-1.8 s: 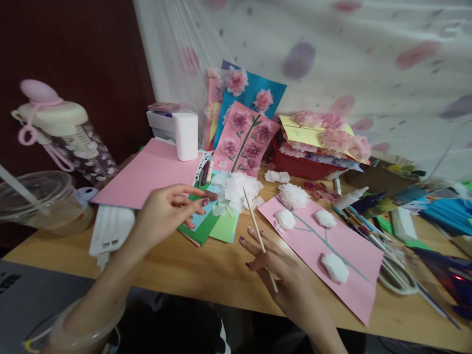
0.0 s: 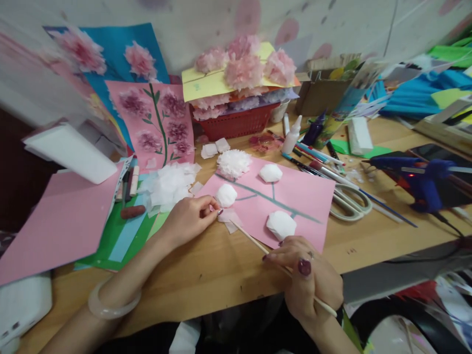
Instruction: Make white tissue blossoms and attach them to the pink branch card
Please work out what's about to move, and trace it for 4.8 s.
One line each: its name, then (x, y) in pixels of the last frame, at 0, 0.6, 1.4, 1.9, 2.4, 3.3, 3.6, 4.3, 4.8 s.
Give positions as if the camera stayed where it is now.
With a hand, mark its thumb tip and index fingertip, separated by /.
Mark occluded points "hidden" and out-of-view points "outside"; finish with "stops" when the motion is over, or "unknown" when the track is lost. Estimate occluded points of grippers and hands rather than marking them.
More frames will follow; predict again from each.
wooden stick: (279, 263) (262, 244) (239, 239) (264, 268) (249, 241) (273, 246) (299, 209) (336, 231) outside
white tissue square: (228, 217) (228, 219) (225, 228) (225, 228) hidden hidden hidden hidden hidden
left hand: (217, 211)/(217, 214) (216, 209)/(217, 209) (224, 217)/(209, 187) (221, 215)/(209, 188) (217, 214)/(209, 191) (215, 215)/(212, 194) (221, 219)/(227, 207) (237, 221)/(227, 216) (191, 204)/(197, 204)
right hand: (295, 263)/(268, 265) (267, 236)/(257, 249) (240, 239)/(233, 244) (273, 261)/(256, 266) (253, 239)/(245, 247) (285, 241)/(264, 247) (340, 222)/(297, 207) (443, 261)/(356, 243) outside/(447, 296)

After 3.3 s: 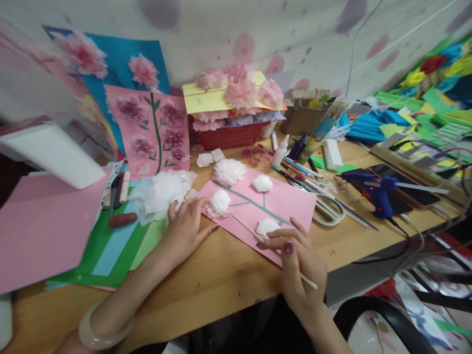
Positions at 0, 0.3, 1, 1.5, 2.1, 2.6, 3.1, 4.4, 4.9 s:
wooden stick: (271, 249) (293, 214) (324, 232) (437, 278) (247, 213) (256, 227) (276, 225) hidden (296, 211)
pink branch card with white pads: (259, 206) (259, 206) (259, 206) (259, 206) (261, 210) (258, 219) (257, 215) (224, 242) (224, 242)
left hand: (212, 222)/(209, 201) (222, 226)/(225, 214) (247, 224)/(232, 221) (207, 209)/(205, 210) (25, 228)/(33, 221) (166, 219)/(181, 217) (204, 264)/(214, 255) (227, 297)/(232, 255) (180, 198)/(184, 197)
right hand: (282, 243)/(263, 250) (326, 224)/(292, 212) (397, 250)/(340, 241) (450, 299)/(401, 273) (240, 238)/(235, 220) (254, 250)/(244, 234) (276, 244)/(264, 234) unknown

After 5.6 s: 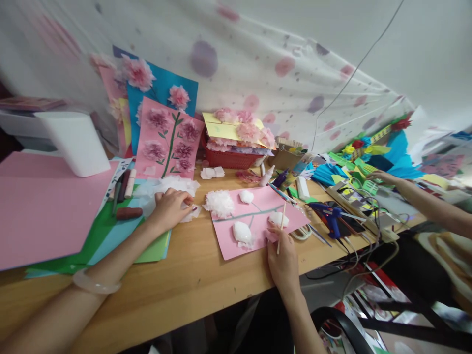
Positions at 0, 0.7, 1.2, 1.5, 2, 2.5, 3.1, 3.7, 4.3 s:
wooden stick: (281, 227) (279, 231) (275, 233) (274, 234) (289, 227) (256, 216) (257, 222) (284, 256) (289, 288)
white tissue square: hidden hidden hidden hidden (189, 193) (190, 194) (207, 206) (218, 223) (227, 234)
left hand: (191, 206)/(191, 204) (185, 207)/(184, 206) (180, 200)/(183, 197) (181, 203)/(186, 193) (186, 203)/(186, 186) (190, 202)/(185, 184) (203, 215)/(204, 202) (214, 233)/(217, 222) (219, 242)/(225, 225)
right hand: (270, 239)/(266, 231) (268, 243)/(266, 234) (267, 244)/(263, 236) (267, 244)/(262, 237) (281, 235)/(272, 230) (247, 229)/(241, 228) (255, 231)/(243, 228) (297, 249)/(272, 263) (327, 284)/(276, 294)

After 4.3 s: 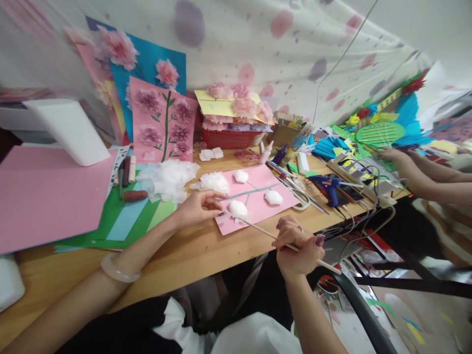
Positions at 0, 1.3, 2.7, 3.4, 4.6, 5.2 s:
wooden stick: (286, 244) (260, 252) (274, 249) (273, 216) (270, 205) (273, 213)
white tissue square: (230, 209) (240, 220) (244, 217) (244, 217) (244, 217) hidden
left hand: (222, 215)/(227, 200) (229, 228)/(230, 195) (174, 193)/(174, 195) (171, 194)/(171, 196) (181, 179)/(193, 170) (176, 179)/(183, 173)
right hand: (319, 236)/(275, 250) (268, 245)/(253, 258) (282, 243)/(263, 247) (263, 216)/(263, 207) (258, 211)/(260, 200) (260, 218)/(263, 211)

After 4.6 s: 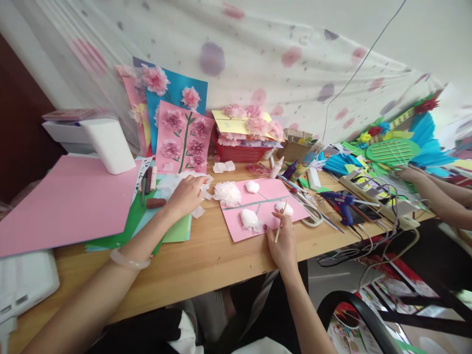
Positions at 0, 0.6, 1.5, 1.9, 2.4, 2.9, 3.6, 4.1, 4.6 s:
wooden stick: (282, 219) (285, 228) (291, 223) (324, 244) (318, 295) (298, 278) (282, 286) (306, 303) (310, 257)
pink branch card with white pads: (260, 206) (257, 213) (248, 216) (250, 212) stops
white tissue square: hidden (192, 188) (198, 199) (235, 217) (256, 236) (258, 238) (260, 239) stops
left hand: (197, 190)/(208, 182) (192, 190)/(198, 184) (198, 203)/(195, 202) (237, 224)/(239, 213) (251, 241)/(260, 238) (254, 243)/(253, 243) (249, 253)/(242, 256) (248, 254)/(244, 255) (243, 255)/(241, 256)
right hand: (269, 225)/(271, 214) (272, 233)/(274, 225) (283, 220)/(279, 219) (351, 242)/(311, 238) (334, 279)/(296, 292) (308, 268)/(281, 277) (282, 278)/(273, 289) (312, 293)/(285, 296) (305, 249)/(294, 248)

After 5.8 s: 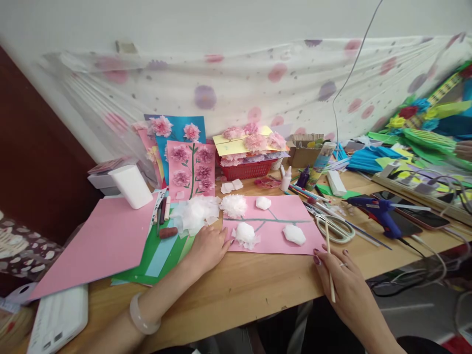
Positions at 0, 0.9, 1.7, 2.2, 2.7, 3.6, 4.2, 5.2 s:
wooden stick: (329, 258) (317, 291) (362, 272) (284, 252) (280, 256) (281, 254) (292, 258) (303, 265)
white tissue square: hidden (213, 207) (223, 218) (238, 231) (236, 235) (236, 239) (238, 228) (238, 228)
left hand: (228, 238)/(226, 236) (209, 216)/(215, 204) (225, 220)/(221, 207) (235, 235)/(230, 218) (235, 235)/(233, 219) (236, 242)/(234, 221) (233, 236)/(230, 221) (238, 243)/(237, 229)
right hand: (317, 264)/(311, 255) (306, 295)/(298, 294) (357, 255)/(327, 245) (292, 236)/(271, 247) (289, 240)/(268, 253) (290, 237)/(269, 252) (295, 248)/(275, 255) (296, 257)/(286, 253)

